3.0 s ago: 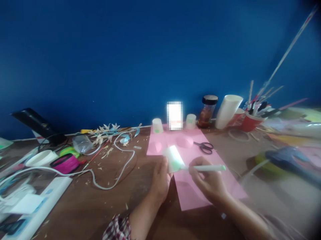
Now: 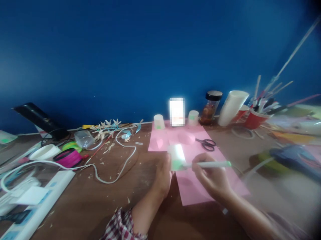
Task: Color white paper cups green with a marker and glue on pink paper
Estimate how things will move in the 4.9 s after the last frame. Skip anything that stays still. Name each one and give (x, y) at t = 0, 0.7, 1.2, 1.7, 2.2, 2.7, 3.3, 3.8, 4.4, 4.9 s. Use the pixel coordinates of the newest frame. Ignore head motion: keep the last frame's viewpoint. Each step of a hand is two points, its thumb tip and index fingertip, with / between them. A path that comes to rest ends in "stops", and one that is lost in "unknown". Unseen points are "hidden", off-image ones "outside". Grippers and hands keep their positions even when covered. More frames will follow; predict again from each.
left hand: (168, 154)/(177, 153) (168, 152)/(177, 152) (168, 153)/(176, 153) (168, 153)/(176, 153) (167, 153)/(178, 152) (170, 154)/(180, 154) (171, 155)/(181, 158) stops
right hand: (195, 164)/(194, 166) (194, 164)/(193, 168) (194, 164)/(193, 168) (194, 164)/(193, 168) (196, 159)/(195, 159) stops

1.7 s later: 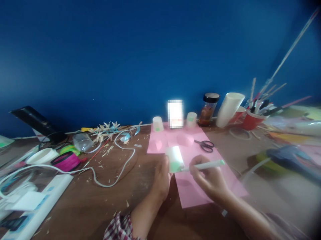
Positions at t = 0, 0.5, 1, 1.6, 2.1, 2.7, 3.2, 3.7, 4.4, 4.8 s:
green marker with white barrel: (203, 166) (209, 163) stops
left hand: (167, 155)/(175, 155) (166, 155)/(177, 154) (169, 156)/(179, 156) (170, 157)/(180, 160) stops
right hand: (192, 166)/(192, 169) (195, 161)/(193, 161) stops

